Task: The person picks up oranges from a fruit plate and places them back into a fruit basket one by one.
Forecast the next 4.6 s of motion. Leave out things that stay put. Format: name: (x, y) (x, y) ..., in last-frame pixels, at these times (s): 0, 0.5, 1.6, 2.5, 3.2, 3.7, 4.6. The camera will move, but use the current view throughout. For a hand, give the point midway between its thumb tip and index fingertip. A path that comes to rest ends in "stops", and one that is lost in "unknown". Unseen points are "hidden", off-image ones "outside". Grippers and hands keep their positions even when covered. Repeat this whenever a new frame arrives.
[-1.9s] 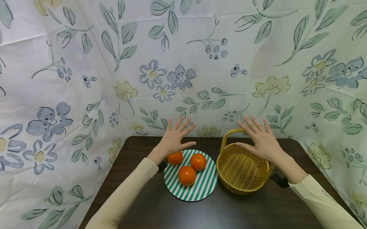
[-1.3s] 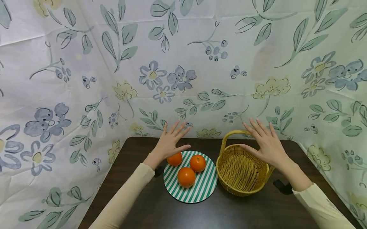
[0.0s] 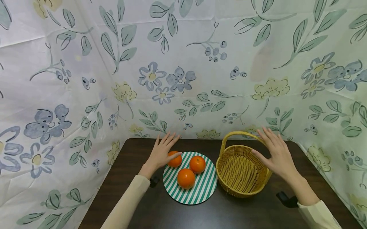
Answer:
left hand: (179, 145) (177, 149) (176, 154) (175, 158) stops
right hand: (256, 142) (262, 146) (268, 157) (267, 166) (264, 172) (263, 175) (263, 176)

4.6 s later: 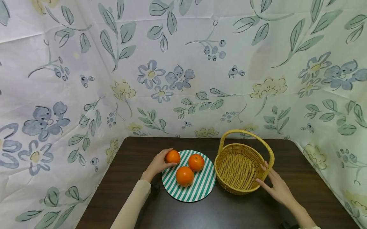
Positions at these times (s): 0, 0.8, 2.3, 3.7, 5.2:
orange: (173, 158) (175, 155) (187, 153) (200, 154) (217, 158)
left hand: (174, 157) (176, 153) (188, 151) (203, 152) (220, 156)

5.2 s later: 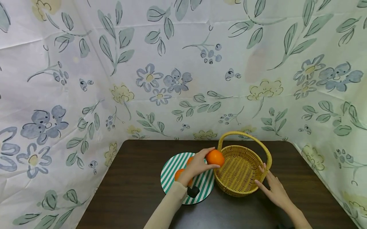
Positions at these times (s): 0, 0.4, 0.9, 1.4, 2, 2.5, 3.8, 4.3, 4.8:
orange: (215, 159) (218, 160) (221, 161) (221, 163) (224, 165) (225, 165) (227, 167) stops
left hand: (218, 157) (221, 158) (223, 159) (224, 160) (228, 163) (229, 163) (230, 165) (230, 165) (226, 164)

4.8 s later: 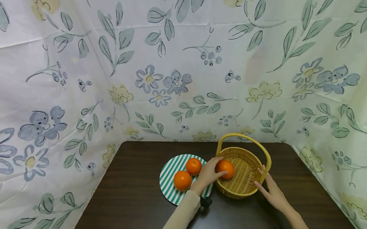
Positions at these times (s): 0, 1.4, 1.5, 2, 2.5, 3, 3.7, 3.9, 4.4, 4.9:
left hand: (226, 165) (214, 161) (212, 161) (204, 159) (200, 161) (198, 163) (196, 164) (196, 165) (198, 164) (200, 163)

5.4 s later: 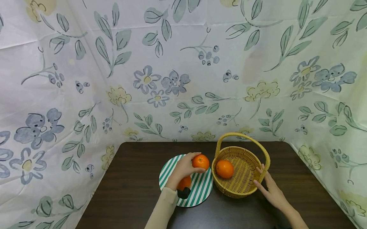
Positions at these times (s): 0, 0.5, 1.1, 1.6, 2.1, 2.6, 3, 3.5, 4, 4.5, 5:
orange: (225, 169) (225, 169) (225, 169) (225, 169) (225, 169) (225, 169) (225, 169) (227, 166) (235, 165) stops
orange: (201, 163) (205, 164) (210, 165) (217, 167) (224, 170) (230, 174) (234, 177) (236, 179) (237, 180) stops
left hand: (203, 162) (208, 162) (214, 164) (220, 166) (228, 170) (234, 174) (238, 177) (240, 178) (241, 178) stops

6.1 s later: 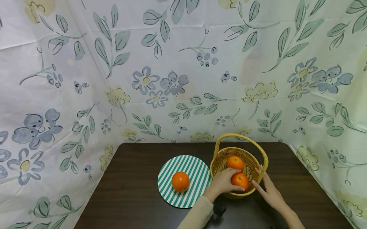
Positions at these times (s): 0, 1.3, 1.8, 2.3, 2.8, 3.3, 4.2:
left hand: (244, 181) (238, 181) (232, 181) (227, 181) (223, 182) (217, 181) (206, 181)

